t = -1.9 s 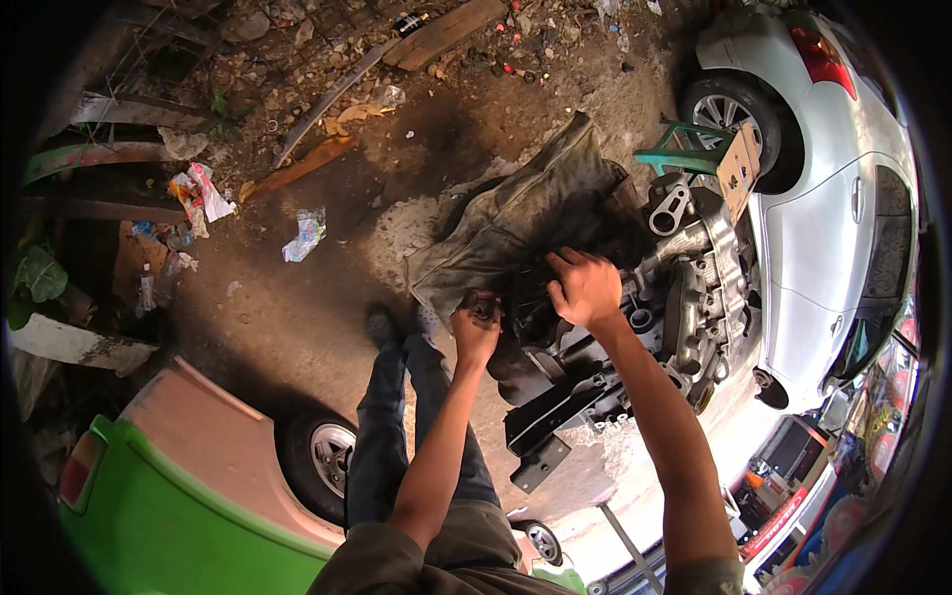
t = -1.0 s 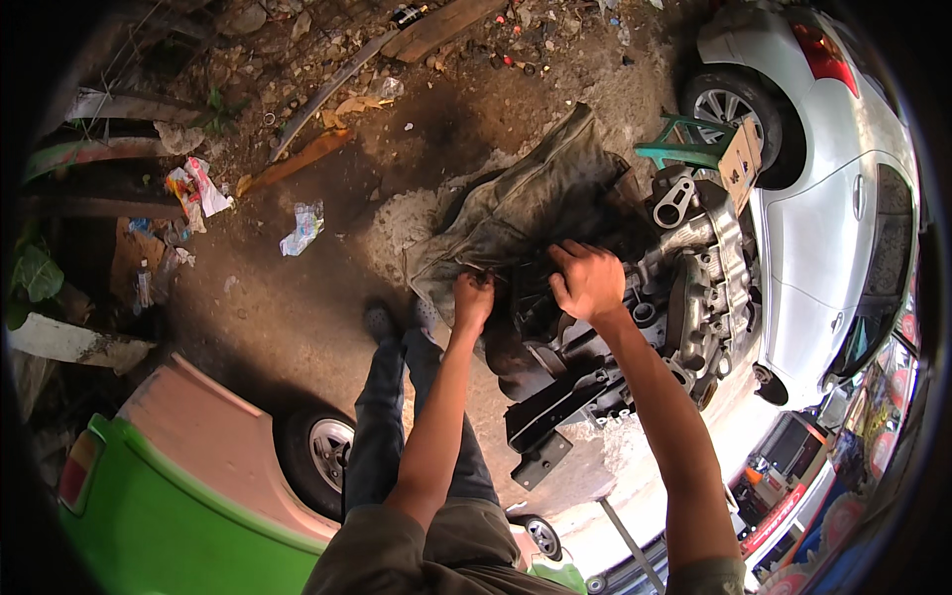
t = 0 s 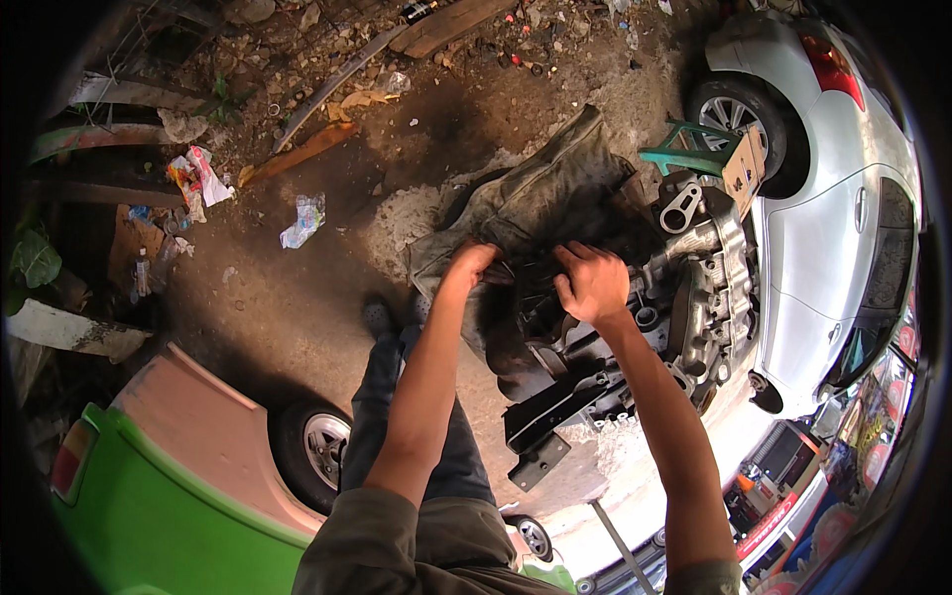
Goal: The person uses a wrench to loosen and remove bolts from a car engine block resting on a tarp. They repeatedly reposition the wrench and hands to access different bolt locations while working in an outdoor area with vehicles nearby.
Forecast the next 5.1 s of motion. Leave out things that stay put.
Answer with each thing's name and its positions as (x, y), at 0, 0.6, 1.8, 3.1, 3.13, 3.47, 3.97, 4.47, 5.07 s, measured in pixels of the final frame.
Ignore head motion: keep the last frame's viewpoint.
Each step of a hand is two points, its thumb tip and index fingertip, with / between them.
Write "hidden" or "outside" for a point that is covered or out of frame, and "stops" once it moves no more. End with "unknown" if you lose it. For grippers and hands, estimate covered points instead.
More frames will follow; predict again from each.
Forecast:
small metal wrench: (494, 263) (494, 263) (491, 316) (496, 256) (495, 256) (496, 252) (490, 254) (487, 258) (484, 264)
left hand: (501, 251)/(503, 252) (499, 253)/(499, 253) (491, 317)/(502, 300) (500, 249)/(495, 255) (501, 249)/(495, 255) (499, 245)/(499, 249) (493, 246)/(494, 246) (490, 249)/(491, 249) (494, 267)/(495, 263)

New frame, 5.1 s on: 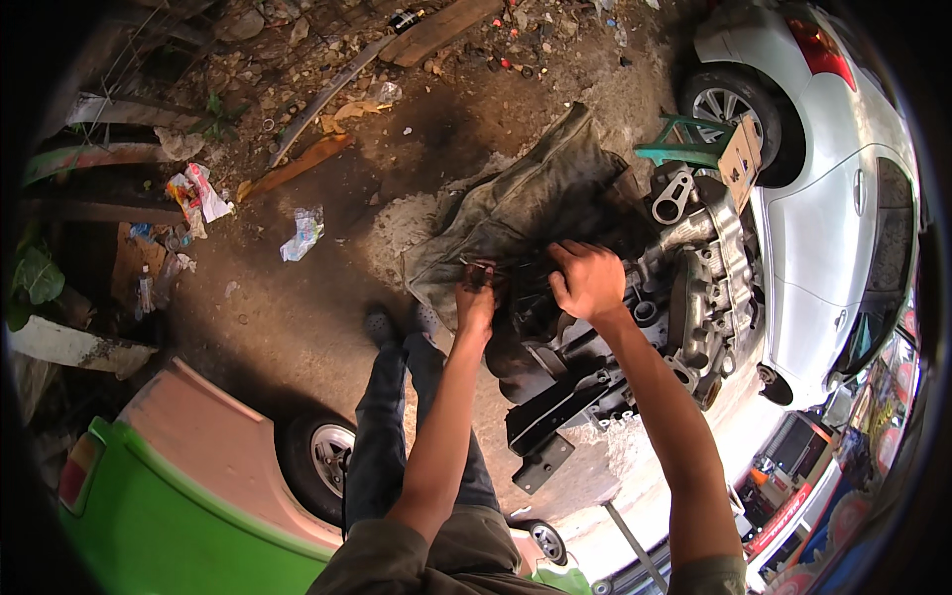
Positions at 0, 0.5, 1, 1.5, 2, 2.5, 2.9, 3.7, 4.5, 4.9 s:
small metal wrench: (480, 268) (494, 317) (466, 281) (474, 258) (463, 273) (472, 262) (478, 265) (482, 262) (498, 318) (497, 312)
left hand: (490, 269)/(492, 266) (488, 324)/(500, 305) (465, 279)/(471, 275) (478, 259)/(483, 262) (470, 258)/(482, 265) (479, 254)/(471, 262) (490, 267)/(482, 260) (492, 259)/(492, 256) (501, 317)/(503, 296) (499, 306)/(501, 293)

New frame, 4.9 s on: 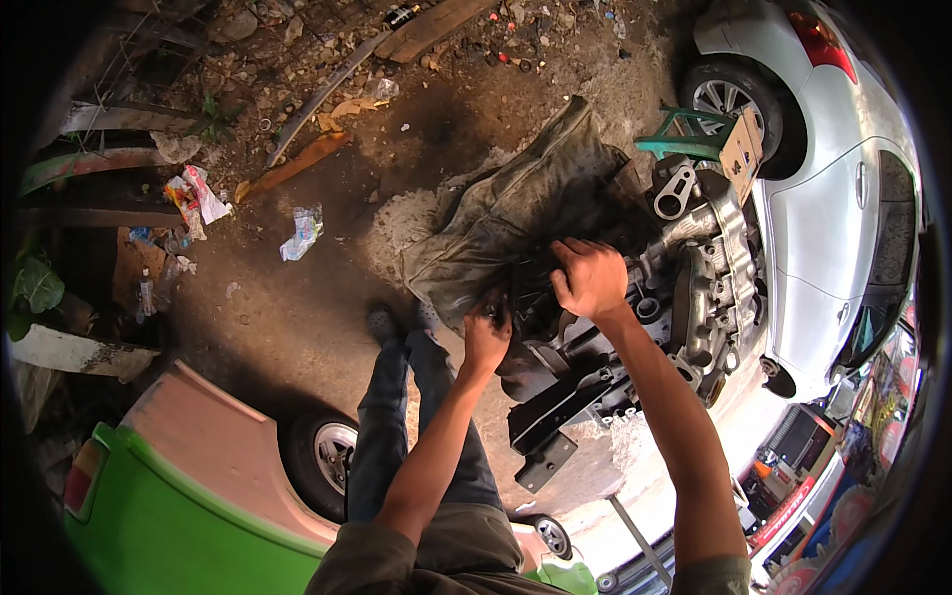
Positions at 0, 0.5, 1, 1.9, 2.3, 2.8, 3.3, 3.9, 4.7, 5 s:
small metal wrench: (498, 309) (479, 265) (490, 255) (484, 256) (498, 305) (476, 267) (485, 258) (483, 256) (495, 309) (486, 311)
left hand: (500, 303)/(502, 290) (485, 259)/(480, 273) (489, 242)/(491, 246) (483, 248)/(489, 250) (504, 300)/(499, 293) (490, 259)/(477, 262) (489, 251)/(489, 248) (487, 247)/(489, 245) (503, 300)/(499, 290) (486, 306)/(485, 292)

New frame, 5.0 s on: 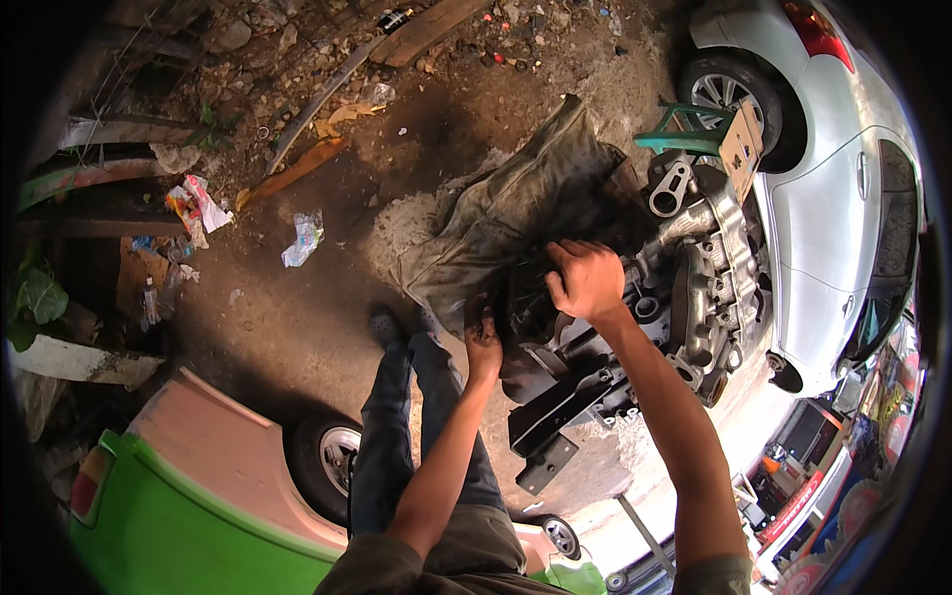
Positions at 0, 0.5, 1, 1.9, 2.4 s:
small metal wrench: (485, 314) (475, 257) (479, 263) (486, 281) (491, 279)
left hand: (485, 308)/(483, 294) (491, 251)/(483, 253) (483, 250)/(481, 265) (501, 286)/(500, 272) (498, 286)/(503, 275)

